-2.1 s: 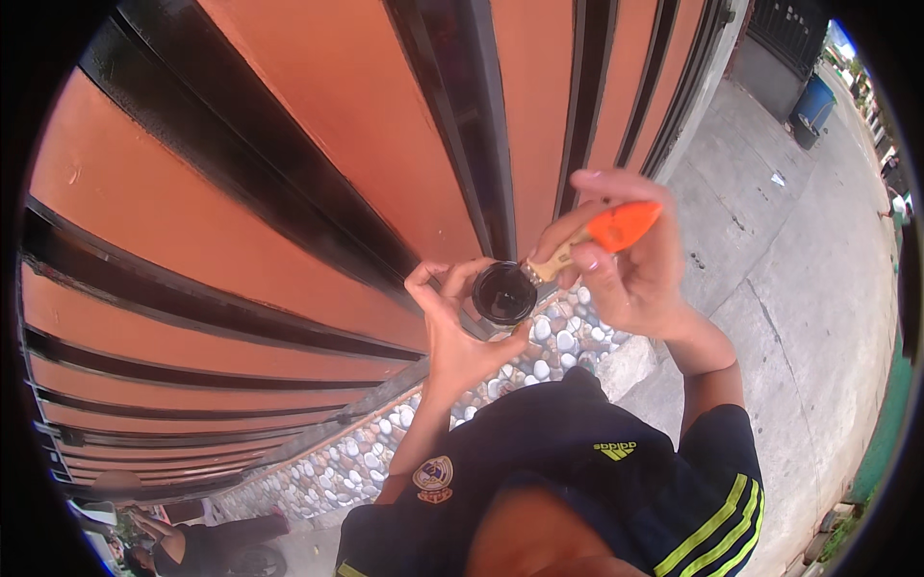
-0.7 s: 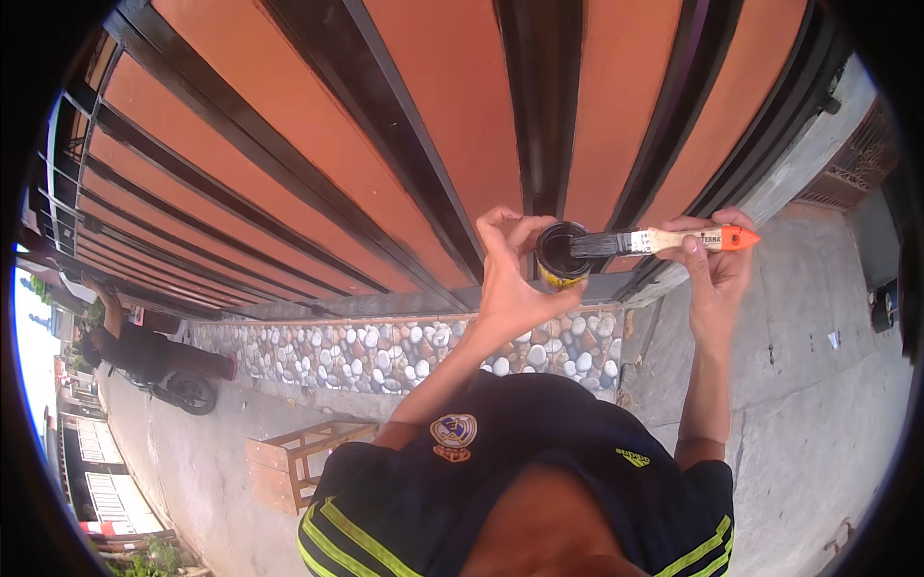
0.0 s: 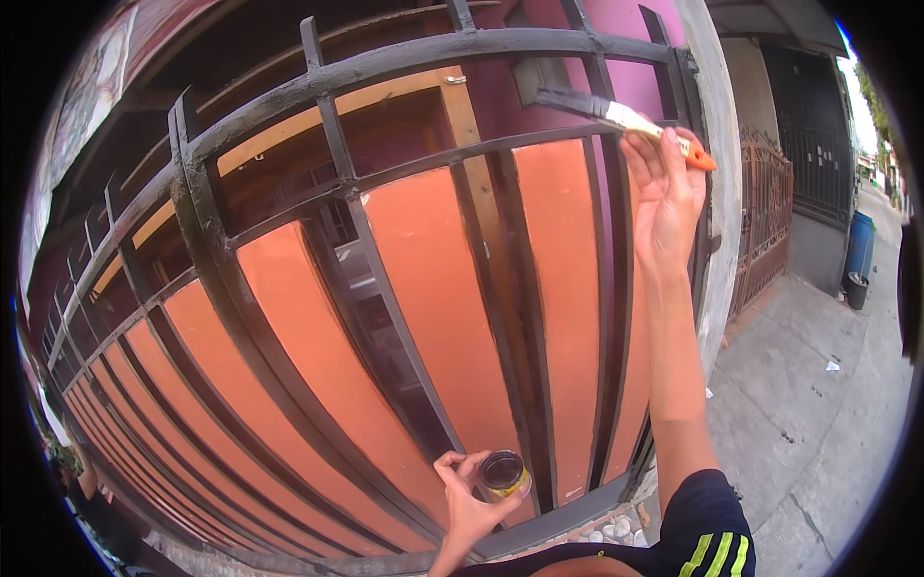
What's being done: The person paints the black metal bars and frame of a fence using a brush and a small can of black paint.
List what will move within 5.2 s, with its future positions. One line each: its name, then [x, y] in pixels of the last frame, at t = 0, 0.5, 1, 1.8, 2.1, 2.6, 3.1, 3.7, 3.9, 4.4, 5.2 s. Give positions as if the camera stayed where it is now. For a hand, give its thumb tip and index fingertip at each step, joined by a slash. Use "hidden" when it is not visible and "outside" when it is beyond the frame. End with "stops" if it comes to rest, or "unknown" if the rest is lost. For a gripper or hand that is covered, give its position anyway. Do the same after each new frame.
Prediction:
small can of black paint: [502, 475] [508, 463] [513, 465] [502, 474] [497, 470] [526, 459] [530, 458] [551, 453] [561, 450] [579, 446] [590, 446]
paintbrush with orange-tipped handle: [630, 121] [442, 41] [432, 33] [444, 34] [593, 31] [655, 48] [560, 33] [644, 47] [644, 36] [667, 52] [708, 114]
left hand: [524, 486]/[466, 456] [528, 476]/[469, 451] [533, 479]/[475, 453] [521, 487]/[466, 460] [521, 482]/[462, 456] [547, 473]/[490, 442] [552, 471]/[497, 443] [573, 467]/[522, 437] [582, 465]/[531, 435] [602, 456]/[548, 434] [613, 454]/[558, 434]
right hand: [670, 136]/[668, 128] [470, 26]/[488, 20] [459, 10]/outside [465, 10]/outside [607, 21]/[623, 19] [666, 38]/[679, 37] [573, 22]/[586, 15] [651, 39]/[661, 34] [662, 34]/[670, 30] [676, 45]/[683, 40] [718, 115]/[710, 106]

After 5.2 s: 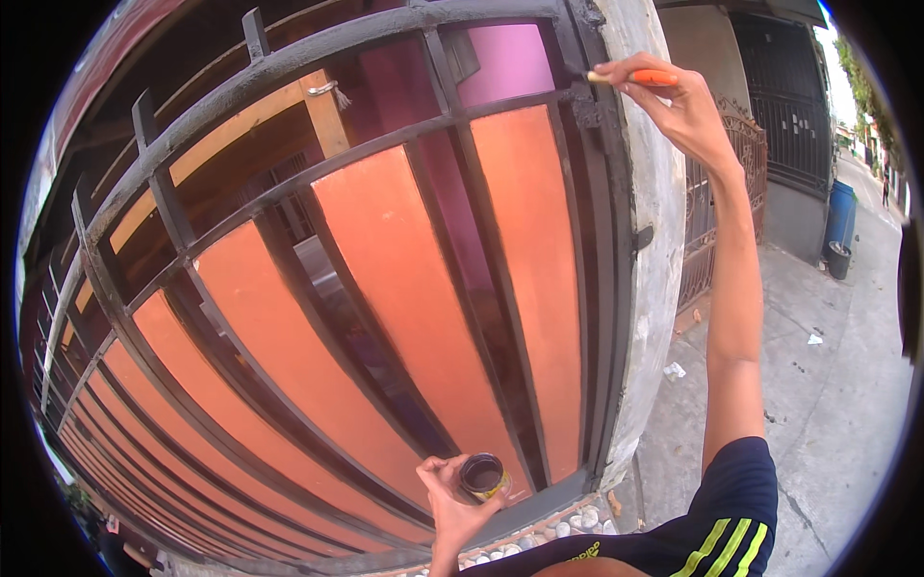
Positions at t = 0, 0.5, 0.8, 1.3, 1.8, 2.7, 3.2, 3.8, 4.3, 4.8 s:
small can of black paint: [482, 476] [489, 473] [495, 472] [489, 477] [485, 485] [457, 507] [454, 506] stops
paintbrush with orange-tipped handle: [609, 76] [624, 78] [485, 11] [450, 59] [408, 50] [368, 80] [377, 65] [425, 135] [380, 93] [410, 97]
left hand: [509, 486]/[448, 463] [513, 483]/[454, 457] [518, 482]/[458, 457] [512, 487]/[456, 460] [505, 500]/[456, 465] [472, 522]/[434, 485] [469, 521]/[431, 482] stops
right hand: [624, 76]/[612, 66] [639, 81]/[628, 80] [514, 27]/[498, 19] [460, 39]/[456, 32] [400, 30]/[416, 18] [356, 68]/[362, 55] [372, 68]/[375, 56] [443, 122]/[412, 127] [393, 87]/[374, 94] [440, 95]/[392, 103]

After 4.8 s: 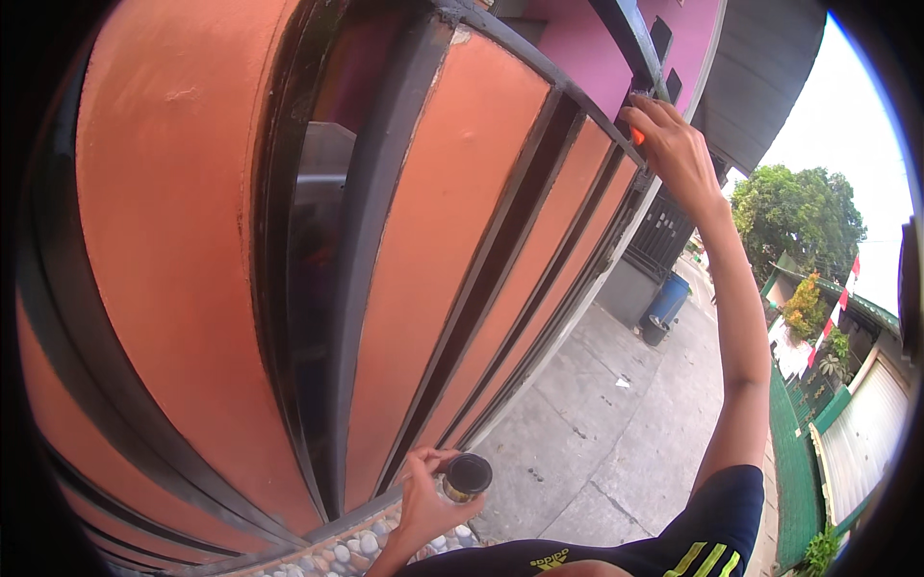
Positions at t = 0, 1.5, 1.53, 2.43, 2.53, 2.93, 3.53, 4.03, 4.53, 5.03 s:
paintbrush with orange-tipped handle: [635, 118] [630, 111] [626, 115] [652, 137] [649, 129] [641, 110] [631, 116] [628, 109] [619, 103] [627, 95]
right hand: [649, 136]/[628, 111] [641, 124]/[628, 107] [638, 127]/[625, 110] [662, 150]/[647, 130] [661, 144]/[647, 124] [651, 136]/[630, 115] [640, 132]/[620, 117] [642, 122]/[620, 104] [634, 111]/[613, 95] [640, 105]/[617, 87]

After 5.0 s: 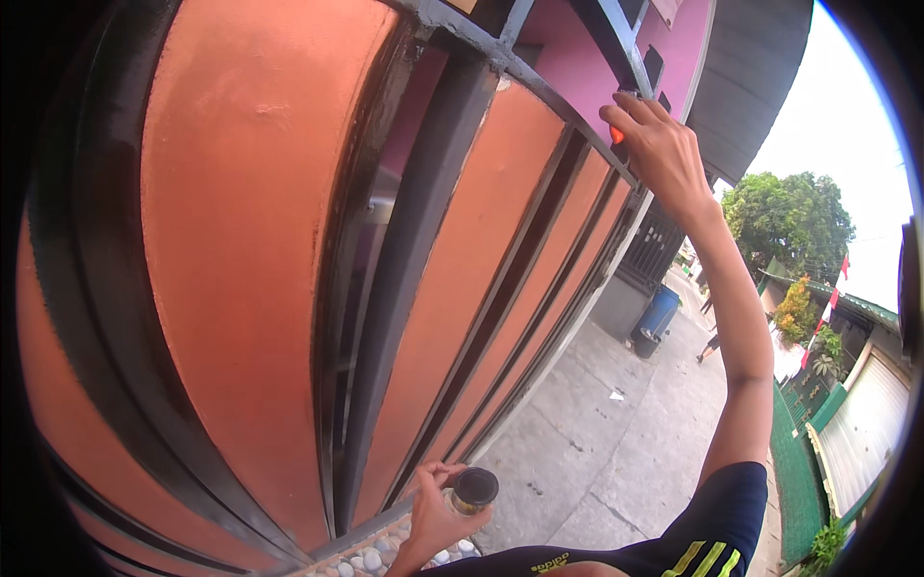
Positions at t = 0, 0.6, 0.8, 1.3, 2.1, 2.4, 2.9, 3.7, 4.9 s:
small can of black paint: [475, 490] [475, 493] [474, 494] [474, 491] [466, 485] [469, 497] [488, 480] [504, 462] [507, 459]
paintbrush with orange-tipped handle: [619, 121] [620, 100] [616, 130] [613, 111] [566, 443] [526, 467] [560, 445] [570, 427] [552, 423]
left hand: [491, 503]/[446, 469] [491, 507]/[446, 471] [491, 507]/[445, 471] [492, 506]/[444, 472] [480, 502]/[432, 466] [483, 510]/[437, 476] [497, 492]/[459, 464] [516, 472]/[480, 447] [518, 468]/[484, 449]
right hand: [631, 129]/[611, 114] [630, 134]/[607, 117] [626, 145]/[604, 130] [621, 130]/[602, 117] [589, 423]/[601, 387] [527, 457]/[530, 421] [565, 440]/[572, 406] [573, 426]/[574, 400] [553, 407]/[552, 396]

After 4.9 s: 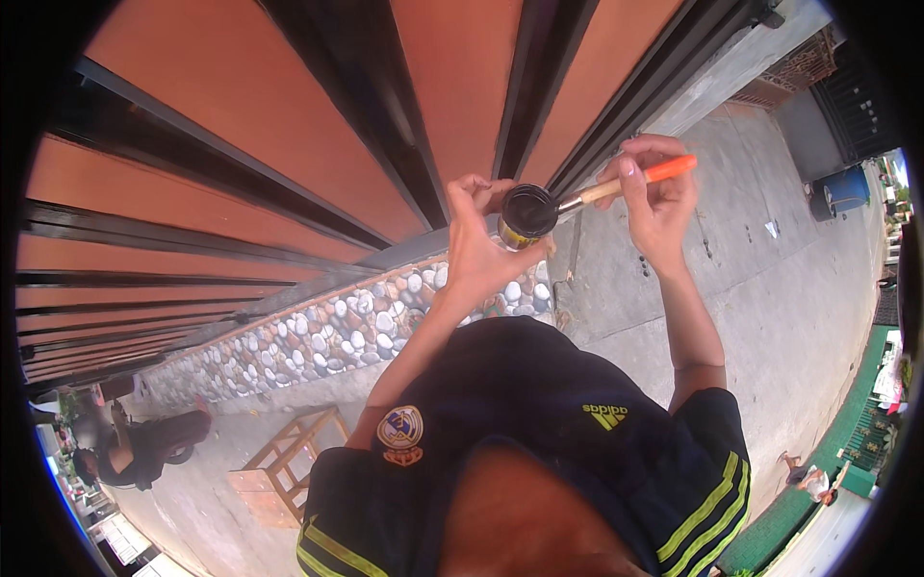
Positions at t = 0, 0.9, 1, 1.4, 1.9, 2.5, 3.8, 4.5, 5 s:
small can of black paint: [527, 215] [482, 198] [475, 196] [413, 196] [360, 176] [378, 185] [370, 200] [373, 199] [377, 196]
paintbrush with orange-tipped handle: [603, 190] [573, 225] [562, 228] [509, 193] [477, 115] hidden hidden hidden hidden
left hand: [544, 238]/[489, 186] [503, 214]/[442, 179] [496, 211]/[433, 177] [445, 212]/[363, 169] [387, 198]/[307, 146] [399, 208]/[340, 156] [393, 218]/[331, 183] [396, 218]/[336, 177] [400, 215]/[339, 176]
right hand: [616, 164]/[625, 143] [591, 249]/[556, 237] [586, 251]/[550, 239] [538, 198]/[518, 185] [519, 79]/[519, 75] unknown

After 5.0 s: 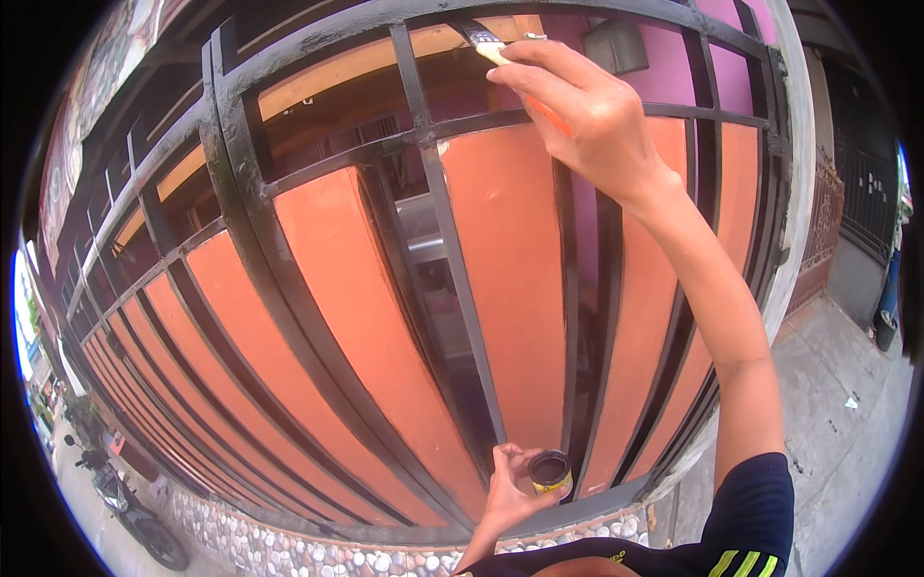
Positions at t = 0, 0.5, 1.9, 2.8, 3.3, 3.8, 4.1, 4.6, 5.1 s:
small can of black paint: [549, 472] [549, 473] [561, 475] [571, 478] [575, 474] [587, 472] [585, 471] [589, 472] [576, 477]
paintbrush with orange-tipped handle: [500, 58] [540, 44] [573, 39] [587, 60] [626, 49] [597, 70] [637, 67] [638, 70] [700, 68]
left hand: [565, 486]/[520, 454] [565, 488]/[521, 456] [578, 492]/[534, 457] [587, 493]/[543, 461] [588, 491]/[547, 458] [603, 489]/[559, 454] [604, 490]/[562, 455] [603, 490]/[562, 455] [587, 493]/[546, 463]
right hand: [535, 92]/[510, 72] [559, 92]/[537, 69] [594, 87]/[579, 64] [608, 96]/[600, 75] [640, 93]/[633, 65] [621, 107]/[614, 89] [652, 110]/[651, 88] [658, 98]/[655, 83] [728, 87]/[715, 66]

